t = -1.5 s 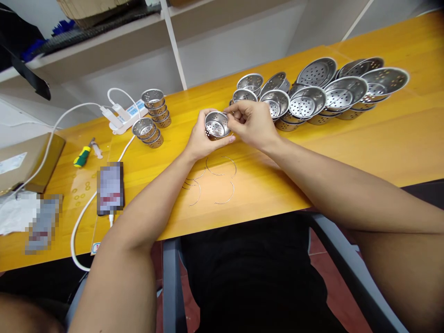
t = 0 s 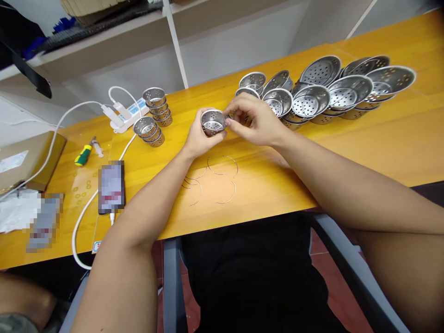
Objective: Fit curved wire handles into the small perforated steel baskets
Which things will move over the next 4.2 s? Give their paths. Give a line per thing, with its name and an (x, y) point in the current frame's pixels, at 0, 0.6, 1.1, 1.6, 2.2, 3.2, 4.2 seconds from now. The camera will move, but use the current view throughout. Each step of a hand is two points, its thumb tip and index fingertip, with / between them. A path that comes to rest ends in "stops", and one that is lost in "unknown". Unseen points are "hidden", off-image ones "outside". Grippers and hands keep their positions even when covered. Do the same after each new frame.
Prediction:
small perforated steel basket: (213, 122) (215, 121) (219, 123) (261, 78) (251, 90) stops
left hand: (224, 134)/(214, 111) (228, 134)/(216, 107) (231, 139)/(217, 105) (221, 131)/(210, 105) (222, 133)/(214, 108) (196, 102)/(177, 80) (159, 132)/(150, 127)
right hand: (218, 131)/(223, 118) (221, 142)/(209, 131) (216, 143)/(211, 105) (249, 96)/(257, 48) (237, 105)/(234, 72) (225, 158)/(224, 160) (245, 161)/(244, 163)

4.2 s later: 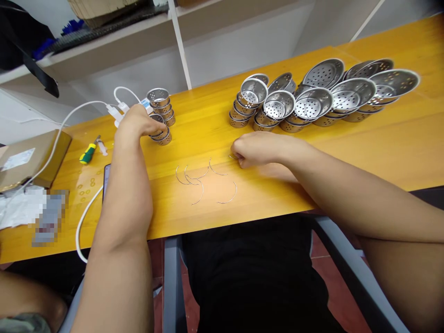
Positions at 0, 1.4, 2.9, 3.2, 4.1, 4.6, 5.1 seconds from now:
small perforated steel basket: (157, 124) (166, 80) (216, 127) (215, 126) (211, 126) (213, 121) (210, 124)
curved wire handle: (232, 155) (226, 126) (233, 114) stops
left hand: (163, 132)/(154, 127) (186, 102)/(158, 59) (224, 139)/(213, 119) (225, 140)/(213, 121) (225, 139)/(212, 119) (221, 135)/(210, 111) (226, 138)/(211, 114)
right hand: (247, 162)/(246, 164) (225, 128)/(227, 130) (223, 117)/(230, 117) stops

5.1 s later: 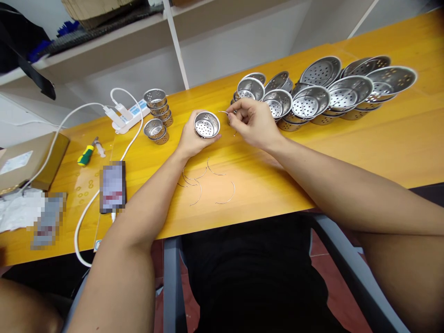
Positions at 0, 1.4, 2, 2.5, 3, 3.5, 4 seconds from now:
small perforated steel basket: (207, 125) (208, 127) (216, 126) (217, 126) (214, 128) stops
curved wire handle: (228, 114) (228, 114) (226, 115) (226, 116) (221, 127) (217, 128) (217, 123)
left hand: (223, 138)/(208, 115) (223, 141)/(208, 116) (228, 147)/(215, 114) (228, 145)/(216, 116) (226, 145)/(220, 119) (227, 142)/(220, 119) (223, 140)/(214, 115)
right hand: (219, 117)/(227, 118) (218, 119)/(225, 118) (216, 120)/(225, 120) (215, 121)/(224, 120) (220, 134)/(226, 127) (215, 132)/(226, 128) (218, 126)/(220, 120)

